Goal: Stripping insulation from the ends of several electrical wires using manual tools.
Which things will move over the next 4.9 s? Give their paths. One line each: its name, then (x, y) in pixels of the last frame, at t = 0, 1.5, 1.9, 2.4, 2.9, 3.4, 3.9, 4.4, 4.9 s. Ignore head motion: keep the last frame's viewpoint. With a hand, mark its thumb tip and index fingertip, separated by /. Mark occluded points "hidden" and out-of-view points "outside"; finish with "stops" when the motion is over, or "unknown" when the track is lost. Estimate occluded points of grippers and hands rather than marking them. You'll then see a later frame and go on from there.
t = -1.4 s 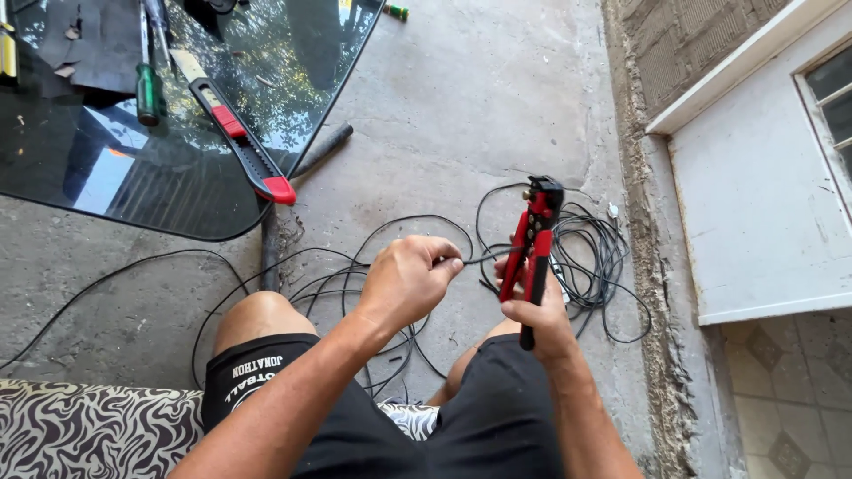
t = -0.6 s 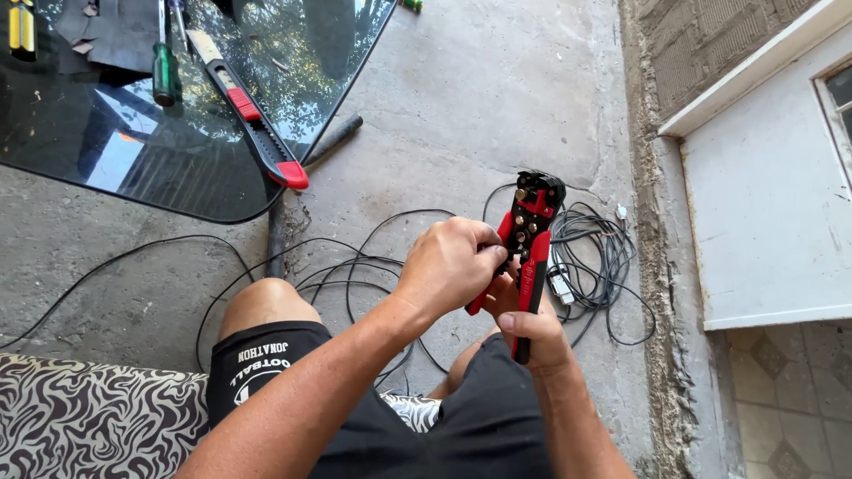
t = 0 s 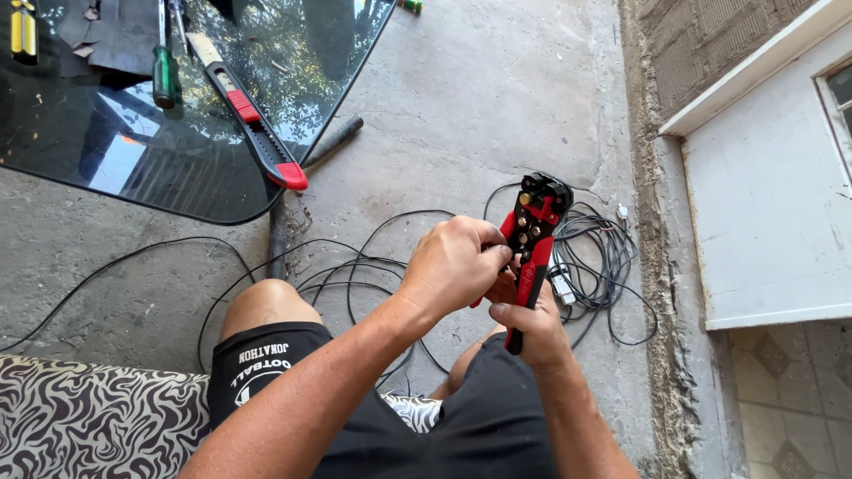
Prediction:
red and black wire stripper: (531, 246) outside outside outside stops
red and black utility knife: (249, 113) (249, 113) (249, 113) (249, 113) (444, 207) (514, 282) (536, 260) (508, 246) (490, 240)
black electrical cable: (514, 255) hidden hidden hidden (416, 295) (466, 299) (477, 271) (457, 226) (499, 268)
right hand: (488, 311)/(492, 252) (323, 17)/outside outside (271, 109)/(281, 53) (428, 237)/(419, 196) (463, 289)/(467, 291) (491, 245)/(483, 253) (516, 206)/(495, 192) (492, 258)/(469, 248)

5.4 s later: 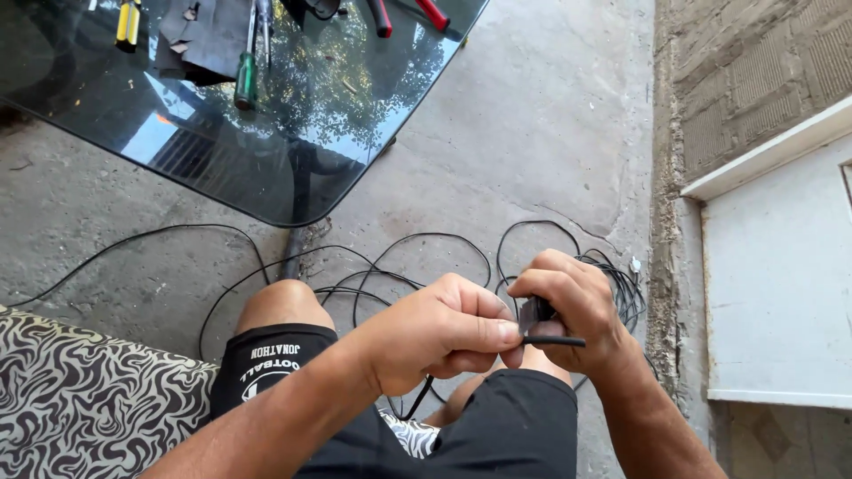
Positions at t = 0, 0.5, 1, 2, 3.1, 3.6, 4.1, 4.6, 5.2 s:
red and black utility knife: (537, 313) (538, 327) (539, 325) (525, 314) (536, 312) (543, 313) (562, 316) (558, 299) (531, 247)
black electrical cable: (541, 339) (542, 340) (546, 340) (534, 324) (545, 323) (555, 322) (576, 329) (576, 313) (569, 251)
left hand: (521, 333)/(513, 363) (518, 335)/(517, 361) (521, 336)/(525, 347) (512, 334)/(504, 355) (520, 325)/(506, 312) (539, 339)/(524, 367) (557, 342)/(548, 357) (550, 322)/(530, 335) (540, 271)/(532, 244)
right hand: (538, 316)/(515, 291) (539, 359)/(516, 303) (538, 355)/(519, 304) (532, 328)/(510, 305) (545, 321)/(520, 308) (560, 329)/(532, 315) (577, 324)/(545, 314) (574, 315)/(546, 314) (560, 251)/(533, 250)

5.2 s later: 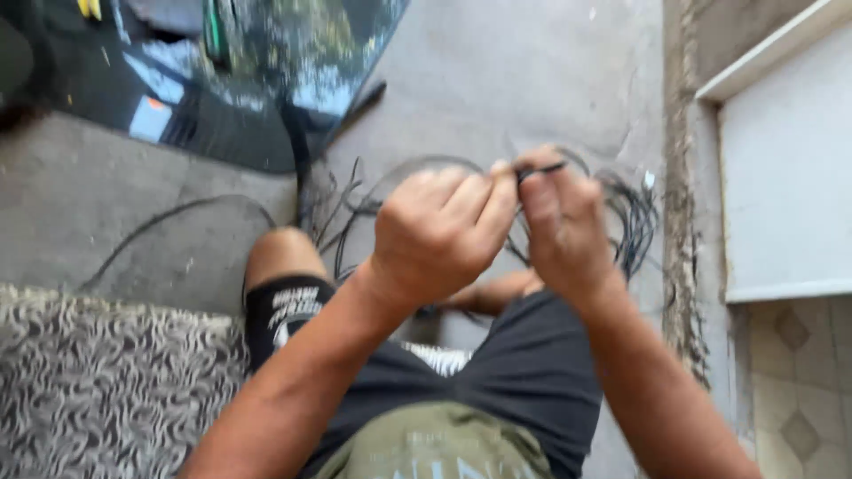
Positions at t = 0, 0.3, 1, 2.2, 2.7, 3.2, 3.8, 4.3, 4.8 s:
red and black utility knife: (507, 171) (493, 146) (464, 57) (278, 104) stops
black electrical cable: (535, 170) (508, 133) (474, 58) (212, 116) (285, 168) (314, 159) (377, 203) (150, 41) (120, 45)
left hand: (509, 194)/(501, 169) (475, 150)/(474, 165) (458, 73)/(462, 96) (210, 136)/(221, 130) (266, 181)/(274, 178) (300, 174)/(312, 172) (381, 223)/(328, 233) (138, 61)/(177, 55) (107, 63)/(147, 68)
right hand: (531, 173)/(510, 177) (505, 150)/(490, 166) (480, 60)/(468, 82) (268, 54)/(248, 56) (278, 120)/(295, 162) (318, 121)/(329, 163) (350, 168)/(393, 193) outside outside

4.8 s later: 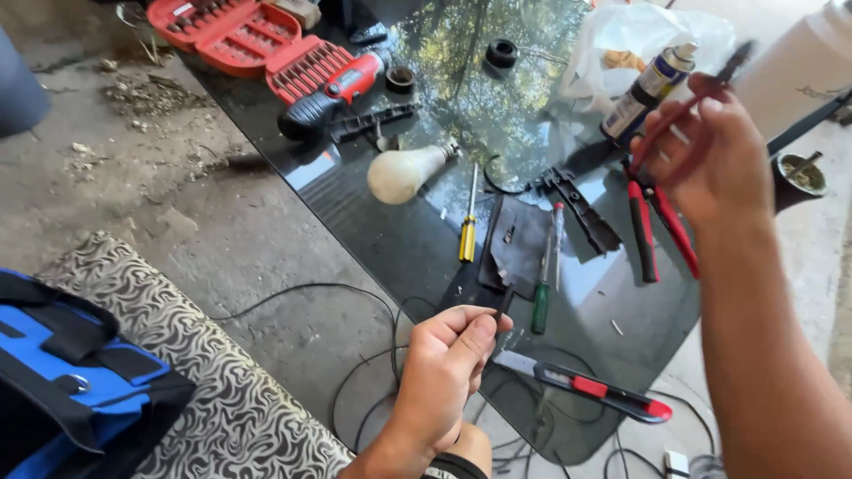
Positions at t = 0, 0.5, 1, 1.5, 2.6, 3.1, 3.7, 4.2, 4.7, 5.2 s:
red-handled cutting pliers: (692, 117) outside outside outside outside outside outside outside outside outside
black electrical cable: (503, 305) (671, 472) outside outside outside outside outside outside outside outside
left hand: (491, 317)/(508, 324) outside outside outside outside outside outside outside outside outside
right hand: (682, 125)/(686, 98) outside outside outside outside outside outside outside outside outside

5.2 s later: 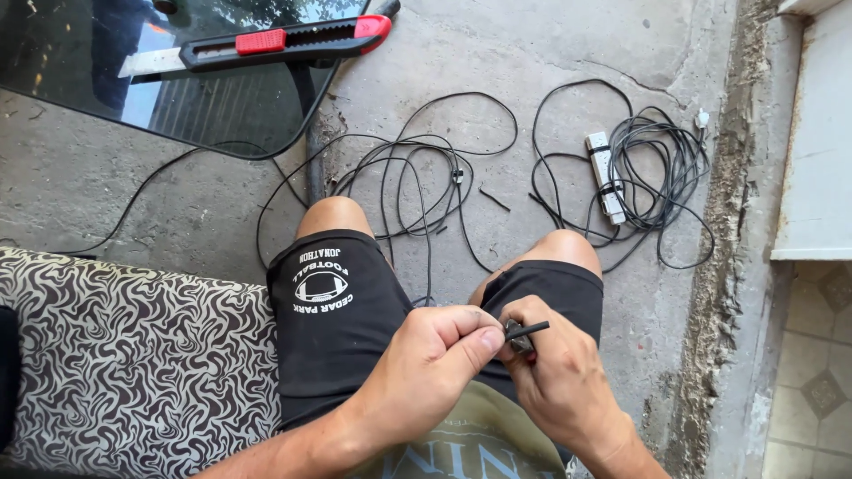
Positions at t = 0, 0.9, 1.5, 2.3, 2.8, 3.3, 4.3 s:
red-handled cutting pliers: (520, 342) (511, 449) outside (601, 420) (531, 205) outside outside
black electrical cable: (519, 331) (505, 427) outside (438, 400) (389, 315) (346, 241) (458, 150)
left hand: (497, 332)/(507, 359) (484, 437)/(488, 456) outside (413, 415)/(424, 434) unknown
right hand: (500, 334)/(506, 333) (474, 454)/(516, 464) outside (546, 456)/(558, 435) (525, 232)/(511, 154) outside (474, 165)/(472, 164)

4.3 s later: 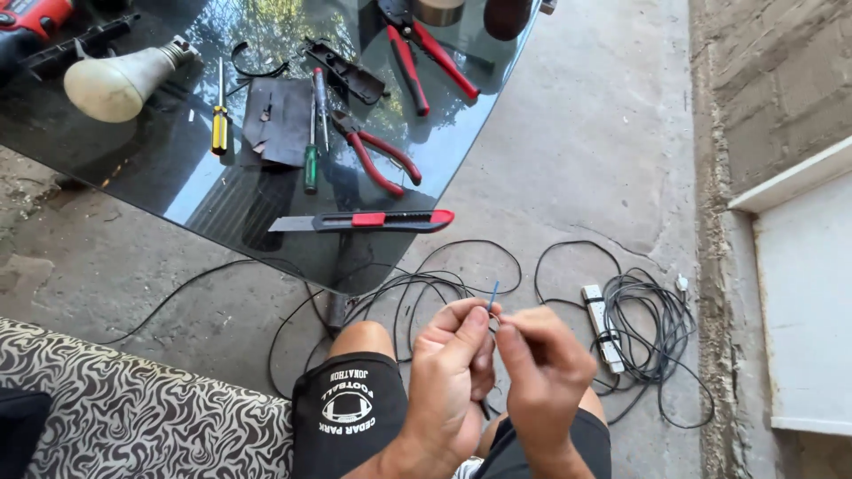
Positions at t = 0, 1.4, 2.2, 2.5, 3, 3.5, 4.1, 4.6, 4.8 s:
red and black wire stripper: (417, 48) (454, 45) (566, 441) (625, 429) (670, 375) (575, 416) (565, 417) (574, 425) (576, 427)
black electrical cable: (491, 311) hidden (558, 369) (533, 351) (532, 359) (539, 351) (538, 351) (544, 360) (553, 366)
right hand: (504, 325)/(503, 324) (449, 50)/(461, 25) outside/(518, 422) outside/(578, 393) (700, 438)/(625, 339) outside/(523, 402) outside/(522, 404) outside/(547, 414) outside/(533, 442)

